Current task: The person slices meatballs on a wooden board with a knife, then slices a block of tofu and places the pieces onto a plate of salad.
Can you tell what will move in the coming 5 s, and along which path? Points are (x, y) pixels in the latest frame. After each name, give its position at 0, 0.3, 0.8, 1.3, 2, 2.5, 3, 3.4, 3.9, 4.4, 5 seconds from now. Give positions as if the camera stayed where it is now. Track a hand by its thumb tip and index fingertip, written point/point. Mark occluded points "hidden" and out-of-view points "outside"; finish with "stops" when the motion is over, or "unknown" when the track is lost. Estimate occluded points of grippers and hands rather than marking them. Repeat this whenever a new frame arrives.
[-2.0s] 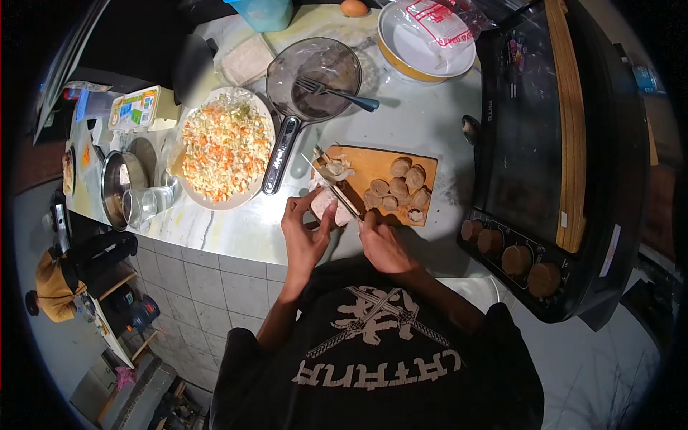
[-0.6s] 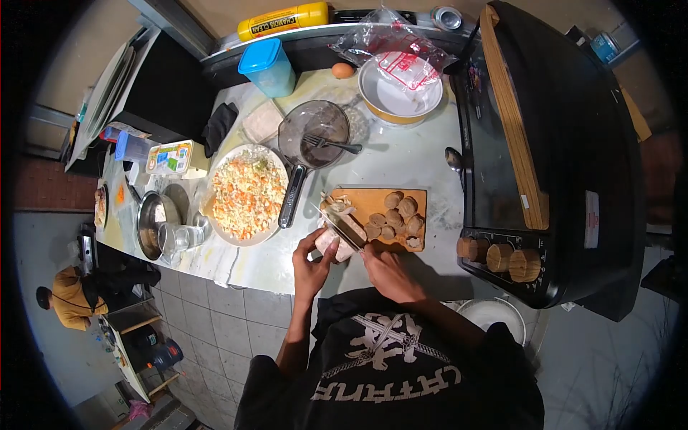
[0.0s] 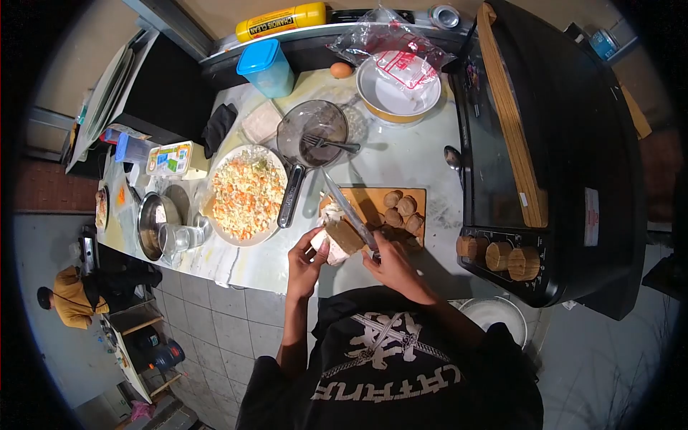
large kitchen knife: (350, 213) (347, 209) (344, 199) (355, 185) (376, 183) (369, 187) (371, 190) (366, 185) (374, 186) (378, 185) (380, 188)
block of tofu (tempeh): (333, 246) (333, 244) (328, 246) (326, 248) (325, 262) (329, 267) (326, 280) (289, 278) (274, 278) (259, 250) (260, 231)
tofu (tempeh) slice: (351, 235) (351, 234) (356, 240) (362, 236) (358, 222) (348, 229) (330, 236) (298, 248) (280, 241) (256, 216) (257, 202)
left hand: (328, 242)/(324, 229) (323, 236)/(327, 227) (312, 233)/(329, 233) (312, 235)/(336, 239) (316, 238)/(328, 235) (345, 267)/(347, 239) (337, 282)/(327, 246) (302, 281)/(300, 256) (272, 264)/(277, 248) (246, 235)/(255, 220) (248, 213)/(259, 209)
right hand: (363, 253)/(371, 235) (361, 249)/(369, 231) (357, 244)/(360, 237) (364, 234)/(367, 226) (362, 213)/(367, 214) (357, 223)/(360, 219) (361, 224)/(356, 217) (359, 221)/(356, 217) (367, 219)/(364, 218) (370, 218)/(368, 219) (373, 221)/(370, 221)

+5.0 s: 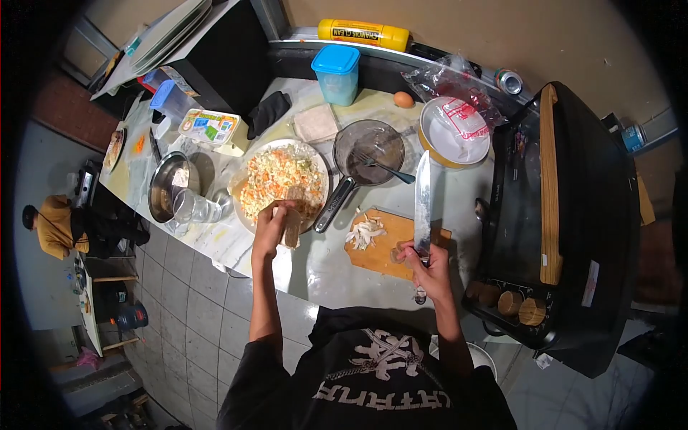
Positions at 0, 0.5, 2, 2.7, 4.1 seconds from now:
large kitchen knife: (423, 221) (400, 230) (354, 263) (353, 260) (352, 258)
block of tofu (tempeh): (289, 228) (294, 242) (349, 263) stops
left hand: (283, 207)/(293, 206) (279, 219)/(291, 222) (355, 266)/(346, 255) stops
right hand: (408, 249)/(404, 249) (396, 262)/(394, 263) (384, 291)/(387, 284) (378, 282)/(386, 279) (374, 279)/(387, 276)

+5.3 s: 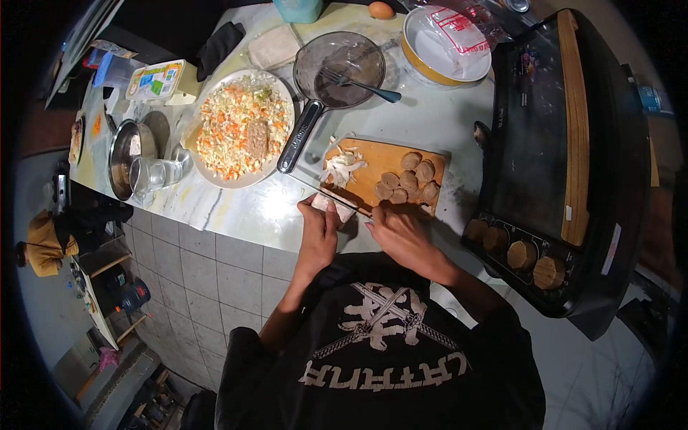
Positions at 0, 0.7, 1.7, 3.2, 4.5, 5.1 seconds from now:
large kitchen knife: (341, 200) (337, 197) (336, 199) (343, 205) (326, 214) (335, 214)
block of tofu (tempeh): (333, 207) (333, 207) (321, 218) (333, 225) (241, 169) (228, 181)
tofu (tempeh) slice: hidden hidden (343, 200) (348, 201) (251, 138) (250, 141)
left hand: (332, 205)/(323, 199) (330, 204)/(321, 197) (319, 214)/(309, 205) (341, 236)/(347, 209) (237, 148)/(250, 140) (228, 161)/(231, 152)
right hand: (372, 225)/(382, 220) (368, 224)/(378, 220) (379, 223)/(380, 218) (388, 236)/(376, 211) (366, 235)/(372, 224) (373, 236)/(380, 224)

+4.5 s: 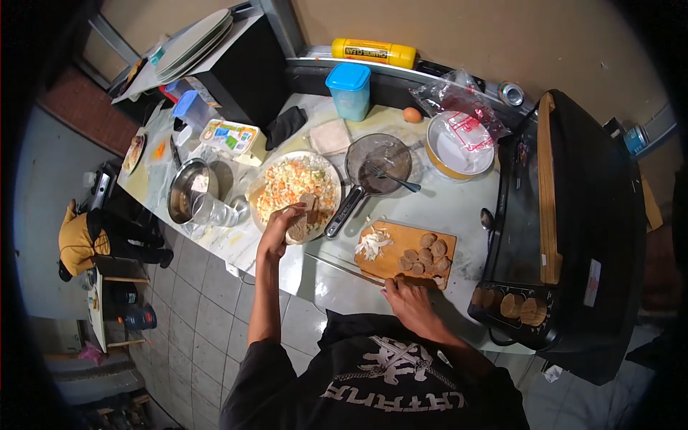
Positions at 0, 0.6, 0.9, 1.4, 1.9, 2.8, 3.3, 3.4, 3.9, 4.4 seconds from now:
large kitchen knife: (357, 274) (364, 275) (377, 275) (381, 269) (367, 271) stops
block of tofu (tempeh): (296, 227) (286, 232) (323, 272) (360, 269) stops
left hand: (297, 210)/(306, 207) (290, 217)/(292, 211) (309, 251)/(324, 251) (355, 262)/(350, 257) (362, 274)/(356, 266) stops
right hand: (387, 294)/(392, 286) (392, 295)/(399, 286) (401, 297)/(409, 292) (400, 293)/(409, 289) (393, 295)/(399, 288) (394, 292)/(403, 289) stops

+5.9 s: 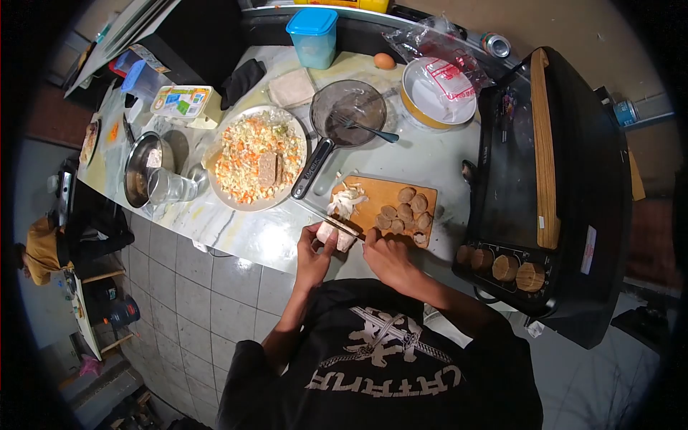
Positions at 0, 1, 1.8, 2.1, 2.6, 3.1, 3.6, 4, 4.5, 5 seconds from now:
large kitchen knife: (340, 225) (347, 235) (348, 234) (350, 236) (330, 239) (332, 236) (336, 235) (360, 241) (367, 231) (355, 233)
block of tofu (tempeh): (335, 236) (323, 250) (333, 238) (335, 236) (243, 246) (253, 198) (257, 189) (318, 254) (333, 231) (334, 229)
tofu (tempeh) slice: (346, 224) (350, 231) (351, 228) (350, 227) (258, 209) (263, 166) stops
left hand: (336, 233)/(328, 227) (333, 251)/(340, 238) (341, 249)/(349, 229) (341, 248)/(349, 232) (253, 236)/(257, 214) (252, 167)/(263, 159) (259, 171)/(259, 166) (317, 247)/(323, 227) (330, 227)/(320, 219) (329, 228)/(320, 221)
right hand: (371, 248)/(377, 242) (372, 248)/(373, 243) (373, 250)/(373, 241) (377, 254)/(375, 242) (366, 259)/(371, 253) (363, 256)/(373, 250) (363, 254)/(373, 248) (381, 254)/(391, 248) (391, 250)/(402, 246) (377, 252)/(388, 242)

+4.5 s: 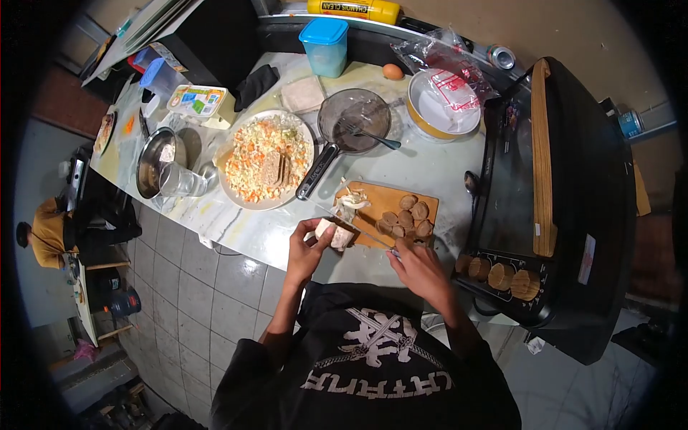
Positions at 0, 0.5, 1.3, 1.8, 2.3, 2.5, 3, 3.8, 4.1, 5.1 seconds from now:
large kitchen knife: (367, 234) (355, 236) (342, 233) (344, 232) (343, 231) (341, 228) (340, 226) (339, 229) (339, 227) (348, 239)
block of tofu (tempeh): (334, 233) (335, 231) (335, 232) (334, 232) (333, 232) (332, 231) (333, 232) (317, 229) (313, 235) (331, 237)
left hand: (331, 228)/(322, 221) (331, 230)/(323, 223) (333, 230)/(325, 225) (333, 231)/(326, 227) (332, 231)/(326, 226) (332, 229)/(327, 223) (331, 230)/(325, 221) (316, 228)/(314, 216) (307, 230)/(312, 214) (330, 250)/(344, 228)
right hand: (389, 254)/(400, 251) (375, 256)/(387, 246) (372, 253)/(382, 251) (372, 250)/(382, 249) (371, 250)/(380, 244) (370, 250)/(381, 247) (362, 248)/(374, 244) (370, 253)/(373, 248) stops

